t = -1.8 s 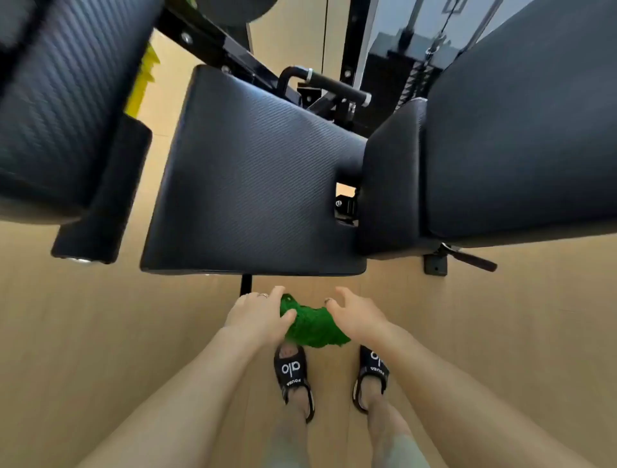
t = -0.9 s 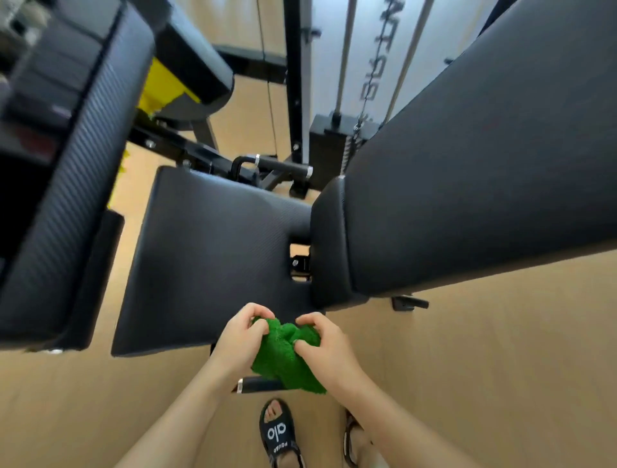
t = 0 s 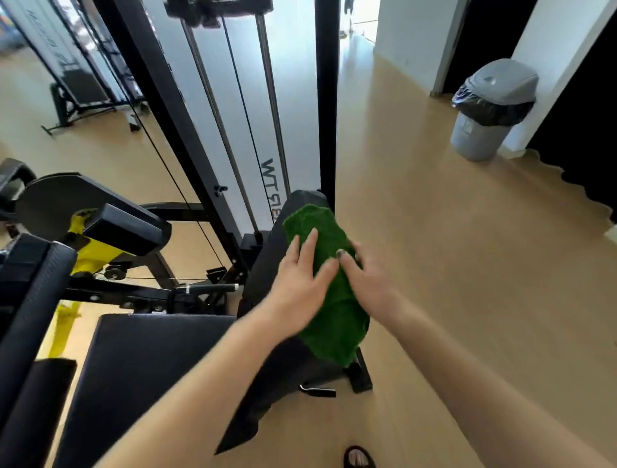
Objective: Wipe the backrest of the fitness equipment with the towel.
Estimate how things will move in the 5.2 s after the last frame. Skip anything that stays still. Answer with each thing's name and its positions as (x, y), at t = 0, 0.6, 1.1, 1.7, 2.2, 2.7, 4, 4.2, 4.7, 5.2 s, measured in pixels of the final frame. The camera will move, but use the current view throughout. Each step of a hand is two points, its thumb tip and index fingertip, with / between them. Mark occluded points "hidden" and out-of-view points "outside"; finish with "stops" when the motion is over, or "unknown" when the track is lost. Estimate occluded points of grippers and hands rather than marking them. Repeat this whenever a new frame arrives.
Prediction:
green towel: (328, 285) (329, 260) (324, 244) (319, 242) (324, 229) (358, 294) (300, 278) (296, 263) (322, 315) (308, 311)
left hand: (335, 256)/(315, 226) (332, 225)/(315, 194) (329, 222)/(320, 194) (325, 202)/(317, 185) (318, 202)/(317, 188) (354, 291)/(347, 256) (293, 239)/(290, 232) (296, 224)/(288, 223) (308, 297)/(304, 276) (297, 282)/(287, 260)
right hand: (340, 250)/(338, 238) (327, 236)/(322, 242) unknown

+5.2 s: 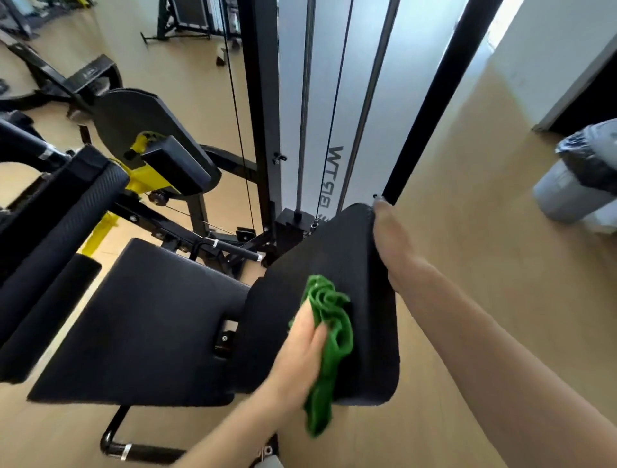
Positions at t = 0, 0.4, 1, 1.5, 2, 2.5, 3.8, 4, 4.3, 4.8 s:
green towel: (328, 343) (330, 293) (338, 298) (340, 234) (322, 353) (307, 295) (303, 258) (304, 281) (311, 392) (312, 300)
left hand: (328, 306)/(326, 278) (331, 256)/(328, 233) (338, 290)/(336, 258) (347, 204)/(355, 201) (318, 350)/(316, 312) (311, 279)/(312, 261) (307, 226)/(309, 229) (311, 252)/(309, 243) (307, 369)/(308, 344) (323, 259)/(316, 248)
right hand: (372, 208)/(359, 224) (363, 209)/(376, 195) (365, 205)/(374, 194) (373, 197)/(374, 188) (364, 219)/(381, 198) (365, 218)/(380, 197) (364, 215)/(376, 197) (363, 217)/(377, 198) (363, 226)/(379, 206) (367, 219)/(374, 207)

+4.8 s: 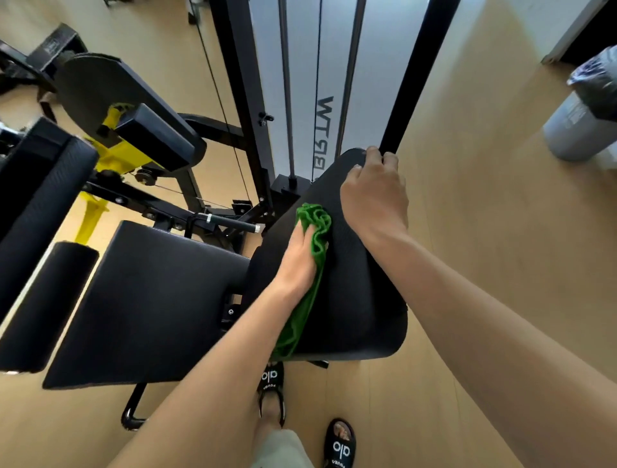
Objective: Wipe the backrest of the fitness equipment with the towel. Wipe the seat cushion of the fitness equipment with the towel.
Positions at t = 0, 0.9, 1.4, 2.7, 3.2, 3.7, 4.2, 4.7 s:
green towel: (310, 265) (356, 350) (340, 307) (341, 249) (285, 338) (286, 362) (266, 283) (292, 335)
left hand: (317, 221)/(310, 210) (380, 241)/(395, 221) (312, 207)/(328, 195) (270, 285)/(284, 258) (231, 322)/(244, 315) (244, 327)/(260, 325) (242, 335)/(249, 325) (244, 340)/(253, 328)
right hand: (363, 170)/(370, 156) (400, 298)/(398, 249) (363, 249)/(371, 207) (343, 254)/(345, 222) (270, 334)/(265, 300) (280, 371)/(268, 345) (261, 272)/(263, 265) (284, 315)/(280, 311)

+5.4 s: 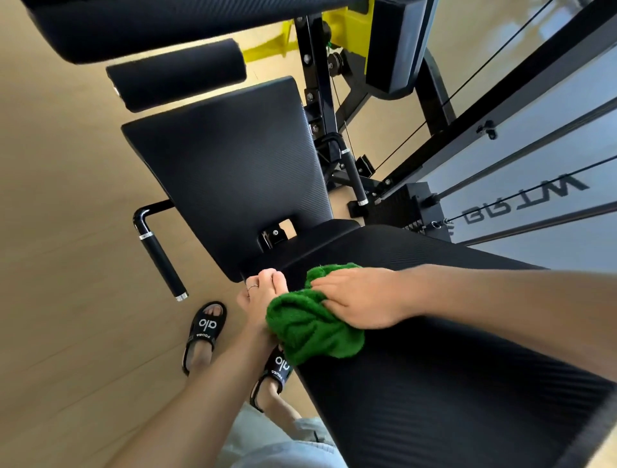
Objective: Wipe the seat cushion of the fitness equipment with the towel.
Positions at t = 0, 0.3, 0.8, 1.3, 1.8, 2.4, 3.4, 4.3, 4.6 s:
green towel: (316, 317) (328, 302) (348, 277) (341, 243) (357, 245) (366, 244) (260, 315) (272, 351) (255, 309)
left hand: (278, 286)/(275, 280) (269, 274)/(267, 265) (271, 277)/(271, 268) (267, 278)/(279, 282) (267, 277)/(273, 278) (267, 277)/(268, 273) (212, 275)/(231, 276) (235, 270)/(255, 280) (224, 273)/(251, 287)

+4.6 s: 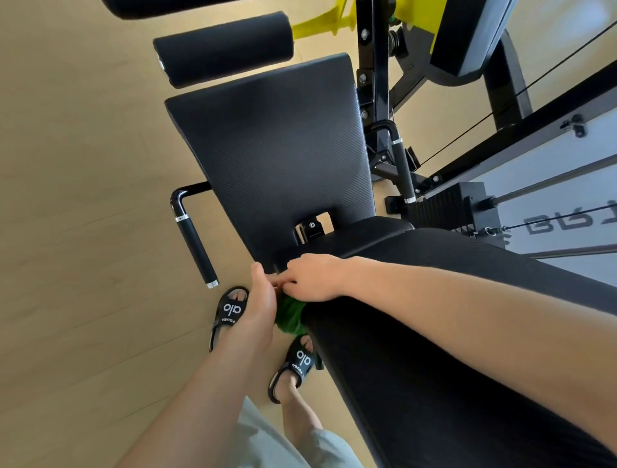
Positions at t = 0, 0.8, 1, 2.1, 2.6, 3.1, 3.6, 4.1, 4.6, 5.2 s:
green towel: (291, 311) (375, 233) (324, 255) (302, 263) (280, 262) (281, 266) (279, 246) (349, 219) (374, 217) (300, 236)
left hand: (261, 267)/(287, 284) (307, 267)/(287, 270) (305, 269)/(288, 272) (288, 273)/(282, 275) (293, 275)/(297, 279) (263, 259)/(285, 267) (277, 242)/(272, 253) (287, 252)/(289, 255) (286, 258)/(289, 255) (275, 256)/(276, 258)
right hand: (282, 287)/(272, 289) (397, 223)/(397, 229) (347, 249)/(347, 247) (301, 265)/(294, 265) (280, 252)/(283, 252) (277, 255)/(279, 257) (283, 250)/(283, 251) (357, 212)/(360, 212) (383, 207)/(386, 205) (306, 233)/(308, 234)

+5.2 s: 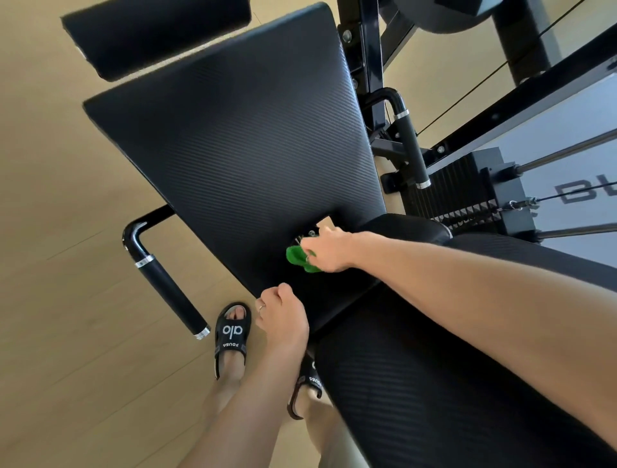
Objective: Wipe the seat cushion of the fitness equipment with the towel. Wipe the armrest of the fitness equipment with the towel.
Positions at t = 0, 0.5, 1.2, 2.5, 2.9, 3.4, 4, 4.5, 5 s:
green towel: (302, 258) (299, 321) (366, 261) hidden hidden hidden hidden hidden hidden
left hand: (276, 294)/(277, 292) (266, 270)/(285, 279) (279, 267)/(281, 282) unknown
right hand: (310, 255)/(311, 252) (296, 303)/(289, 287) (370, 257)/(371, 261) unknown

